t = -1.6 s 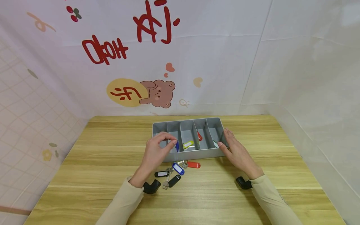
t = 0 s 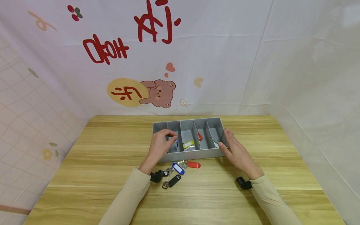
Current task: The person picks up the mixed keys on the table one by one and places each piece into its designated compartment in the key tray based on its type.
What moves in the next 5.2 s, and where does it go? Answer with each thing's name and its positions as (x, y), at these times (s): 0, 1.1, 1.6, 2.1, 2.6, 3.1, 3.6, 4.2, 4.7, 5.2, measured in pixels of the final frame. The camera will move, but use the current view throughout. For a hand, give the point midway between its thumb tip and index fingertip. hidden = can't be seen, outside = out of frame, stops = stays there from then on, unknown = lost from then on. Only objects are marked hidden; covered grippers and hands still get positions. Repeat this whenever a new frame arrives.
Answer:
left hand: (177, 137) (170, 134) (161, 138) unknown

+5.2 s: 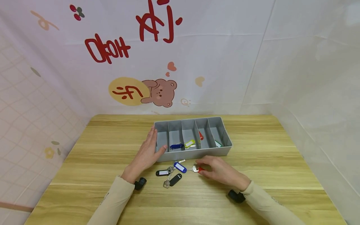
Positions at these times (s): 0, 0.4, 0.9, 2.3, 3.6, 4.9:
key with red tag: (199, 169) (201, 172) (201, 172) (205, 166) (209, 148) (206, 141)
right hand: (199, 169) (198, 169) (199, 170) (205, 164) (211, 143) (206, 137)

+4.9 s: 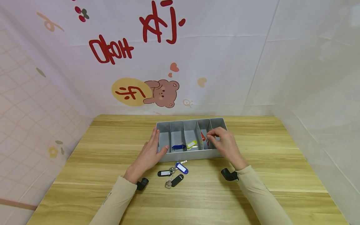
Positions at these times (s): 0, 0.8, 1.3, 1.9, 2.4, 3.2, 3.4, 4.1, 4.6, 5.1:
right hand: (208, 137) (208, 134) (222, 134) (226, 139) unknown

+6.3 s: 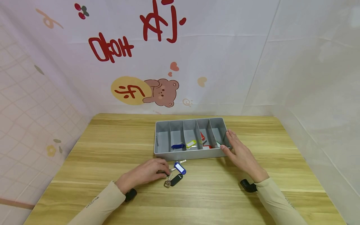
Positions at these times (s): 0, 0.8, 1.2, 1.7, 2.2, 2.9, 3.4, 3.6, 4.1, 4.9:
key with black tag: (163, 172) (165, 175) (163, 177) (168, 173) (167, 170) (167, 160) (167, 151) (167, 147) (167, 143) (164, 144)
left hand: (168, 178) (168, 176) (167, 174) (167, 173) (166, 169) (165, 157) (166, 148) (166, 143) (166, 139) (164, 139)

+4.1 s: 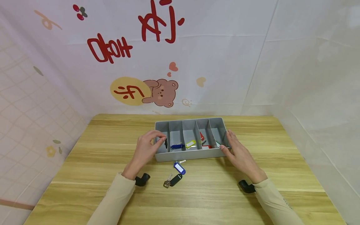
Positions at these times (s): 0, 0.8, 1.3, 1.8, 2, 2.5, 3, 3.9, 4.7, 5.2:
key with black tag: (166, 143) (163, 144) (163, 150) stops
left hand: (165, 139) (163, 139) (165, 138) (167, 141) (167, 144) (172, 158) (175, 171) (174, 183) (172, 186) (170, 187)

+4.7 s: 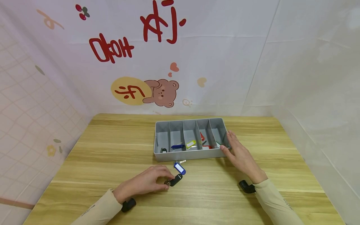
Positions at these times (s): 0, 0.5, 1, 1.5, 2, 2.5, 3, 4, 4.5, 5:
key with black tag: (175, 181) (175, 180) (175, 185) (174, 185) (172, 182) (169, 176) (167, 165) (166, 147) (166, 142) (165, 142)
left hand: (172, 185) (170, 187) (169, 187) (169, 186) (169, 181) (168, 175) (165, 166) (163, 146) (162, 141) (163, 140)

